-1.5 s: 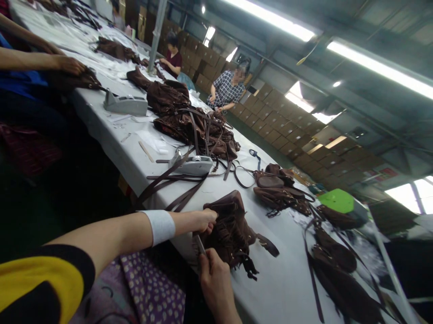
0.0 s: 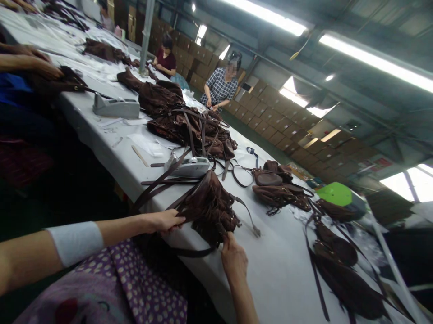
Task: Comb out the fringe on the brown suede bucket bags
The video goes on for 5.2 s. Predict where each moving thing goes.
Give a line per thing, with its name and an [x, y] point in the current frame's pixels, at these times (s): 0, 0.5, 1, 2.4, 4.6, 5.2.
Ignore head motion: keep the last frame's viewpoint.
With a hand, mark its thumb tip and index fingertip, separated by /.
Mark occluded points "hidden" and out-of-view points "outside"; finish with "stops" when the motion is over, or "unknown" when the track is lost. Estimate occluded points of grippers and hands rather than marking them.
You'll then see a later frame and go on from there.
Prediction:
small pale comb: [223, 234] [187, 212] hidden [188, 242] hidden [212, 224]
left hand: [191, 216]/[181, 225] [186, 228]/[174, 237] [197, 220]/[199, 197] [200, 194]/[200, 202] [200, 199]/[194, 208] [187, 191]/[183, 182]
right hand: [225, 236]/[222, 237] [196, 228]/[189, 210] unknown

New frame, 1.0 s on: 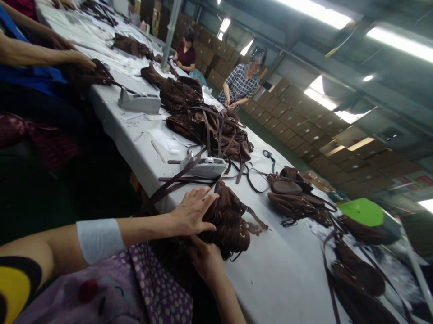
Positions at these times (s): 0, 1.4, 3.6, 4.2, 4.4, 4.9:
small pale comb: hidden [207, 249] hidden [227, 230] [224, 250] [242, 238]
left hand: [213, 224]/[216, 200] [217, 197]/[216, 204] [217, 202]/[209, 210] [204, 192]/[200, 183] [212, 199]/[211, 197] [216, 194]/[212, 194]

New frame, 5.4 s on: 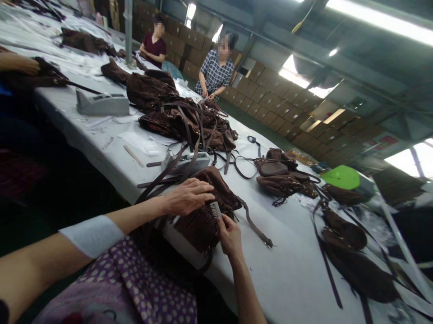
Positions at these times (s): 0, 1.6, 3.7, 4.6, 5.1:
brown suede fringed bucket bag: [206, 209] [200, 206] [212, 205] [210, 212] [208, 221]
small pale comb: [216, 214] [200, 242] hidden [232, 235] [237, 248]
left hand: [198, 201]/[206, 195] [173, 207]/[173, 212] [201, 205]/[201, 205] [175, 217]/[184, 234] [206, 254]/[207, 248]
right hand: [219, 218]/[215, 216] [201, 242]/[197, 241] unknown

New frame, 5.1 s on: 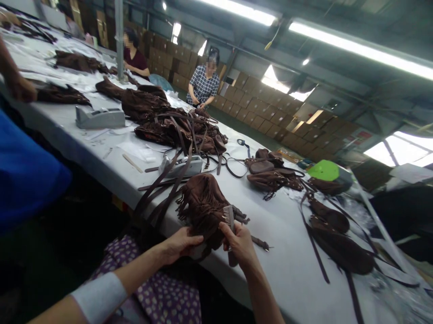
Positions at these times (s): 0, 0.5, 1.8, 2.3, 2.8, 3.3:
brown suede fringed bucket bag: [204, 209] [203, 212] hidden hidden [218, 217] [218, 220]
small pale comb: [230, 227] [223, 242] hidden hidden [260, 304] [228, 250]
left hand: [205, 235]/[206, 234] [193, 253]/[187, 267] unknown
right hand: [220, 222]/[223, 231] [221, 243]/[220, 236] unknown

